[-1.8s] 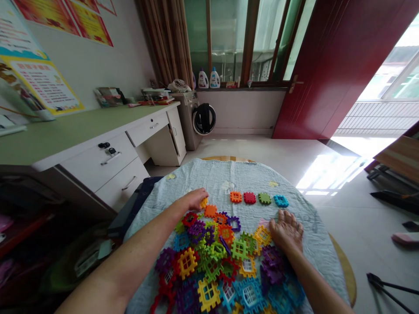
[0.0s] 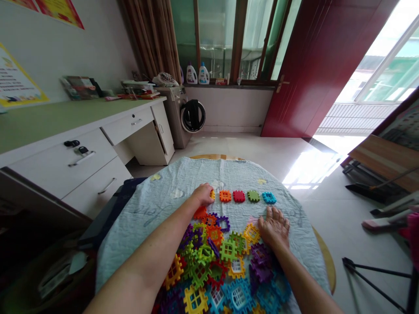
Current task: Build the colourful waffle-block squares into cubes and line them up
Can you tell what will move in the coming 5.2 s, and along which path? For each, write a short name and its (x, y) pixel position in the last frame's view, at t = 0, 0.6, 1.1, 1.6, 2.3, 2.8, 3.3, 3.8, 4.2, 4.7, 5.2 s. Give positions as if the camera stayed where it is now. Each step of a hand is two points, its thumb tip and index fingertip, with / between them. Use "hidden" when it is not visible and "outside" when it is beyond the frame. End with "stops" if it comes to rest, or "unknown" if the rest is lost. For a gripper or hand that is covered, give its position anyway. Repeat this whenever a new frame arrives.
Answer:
yellow waffle block: (251, 233) (251, 233) (251, 233) (251, 233) (245, 237) (245, 230) (251, 229) (241, 230) (229, 240) (229, 245) (226, 248)
left hand: (213, 201)/(212, 195) (213, 202)/(213, 193) (207, 209)/(204, 197) (201, 243)/(204, 230) (201, 273)/(206, 252) (222, 274)/(225, 253) (238, 270)/(229, 234) (239, 268)/(228, 233) (239, 263)/(227, 232) (237, 274)/(230, 238) (233, 274)/(235, 250)
right hand: (264, 219)/(269, 209) (264, 219)/(269, 209) (263, 218)/(269, 209) (264, 225)/(262, 219) (247, 248)/(243, 236) (252, 233)/(249, 233) (256, 238)/(247, 223) (243, 241)/(241, 230) (233, 261)/(231, 239) (233, 266)/(230, 245) (225, 270)/(229, 246)

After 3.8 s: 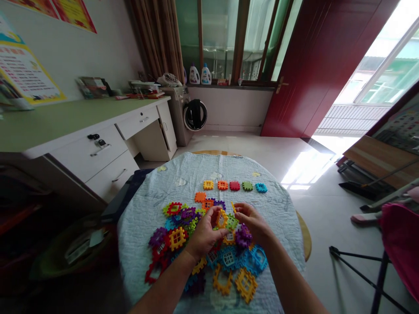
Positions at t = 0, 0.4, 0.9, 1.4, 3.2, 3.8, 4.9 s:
yellow waffle block: (234, 209) (223, 214) (222, 217) (220, 219) (199, 184) stops
yellow waffle frame block: (222, 220) (220, 215) (219, 217) (217, 219) (199, 184) stops
left hand: (229, 231)/(223, 209) (229, 226)/(221, 207) (227, 231)/(224, 211) (223, 230)/(227, 218) (195, 191)/(198, 184) stops
right hand: (234, 215)/(233, 209) (225, 224)/(224, 213) (224, 226)/(223, 216) (218, 231)/(223, 218) (257, 206)/(258, 205) stops

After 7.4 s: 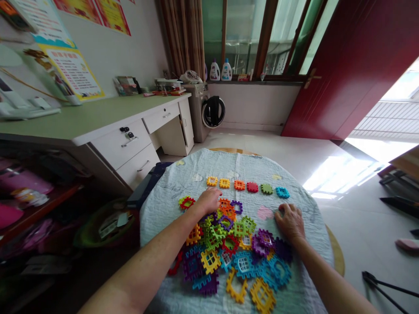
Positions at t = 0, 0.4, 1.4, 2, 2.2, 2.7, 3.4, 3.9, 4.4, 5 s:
solid orange waffle block: (219, 197) (221, 197) (210, 199) (208, 191) (203, 191) (203, 192) (202, 179) stops
left hand: (218, 204)/(221, 198) (219, 199)/(220, 198) (209, 205)/(208, 200) (209, 197)/(206, 191) (204, 196)/(203, 190) (200, 198)/(201, 191) (199, 186)/(202, 181) (199, 186)/(201, 180) (199, 186)/(202, 179) (188, 188)/(185, 188)

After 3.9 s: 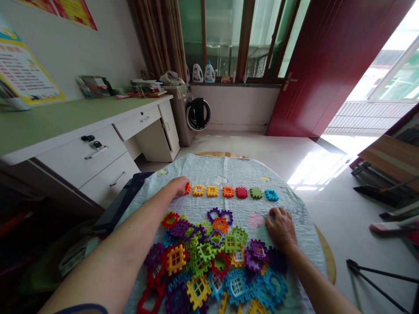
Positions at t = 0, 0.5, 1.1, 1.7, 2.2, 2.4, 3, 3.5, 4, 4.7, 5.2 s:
orange waffle frame block: (221, 225) (221, 225) (221, 225) (221, 225) (221, 225) (221, 225) (228, 231) (230, 238) (224, 239) (216, 239) (216, 239)
left hand: (184, 197)/(187, 190) (184, 196)/(188, 189) (171, 202)/(167, 202) (151, 230)/(148, 233) (183, 230)/(186, 225) (214, 228)/(218, 224) (230, 236)/(226, 228) (227, 245)/(230, 246) (218, 243)/(224, 226) (165, 225)/(179, 216) (167, 228)/(177, 219)

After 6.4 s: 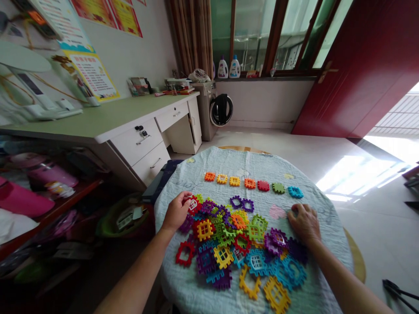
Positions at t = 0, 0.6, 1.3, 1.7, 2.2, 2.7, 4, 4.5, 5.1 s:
red waffle block: (192, 205) (193, 206) (195, 208) (196, 206) (193, 204) (199, 179) (199, 179) (198, 177) (200, 173)
left hand: (190, 201)/(192, 196) (196, 213)/(194, 200) (198, 217)/(196, 203) (199, 213)/(196, 205) (194, 210)/(194, 202) (196, 185)/(199, 176) (192, 186)/(198, 177) (193, 185)/(197, 175) (195, 180)/(200, 175)

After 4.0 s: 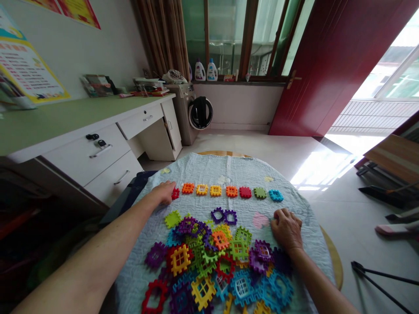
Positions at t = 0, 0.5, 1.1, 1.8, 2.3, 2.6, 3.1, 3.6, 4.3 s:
red waffle block: (175, 193) (174, 191) (176, 186) (176, 186) (177, 182) (192, 178) (248, 188) stops
left hand: (167, 202)/(174, 190) (169, 201)/(173, 188) (170, 194)/(177, 187) (171, 193)/(177, 188) (174, 191)/(177, 185) (192, 187)/(194, 179) (247, 196)/(247, 188) stops

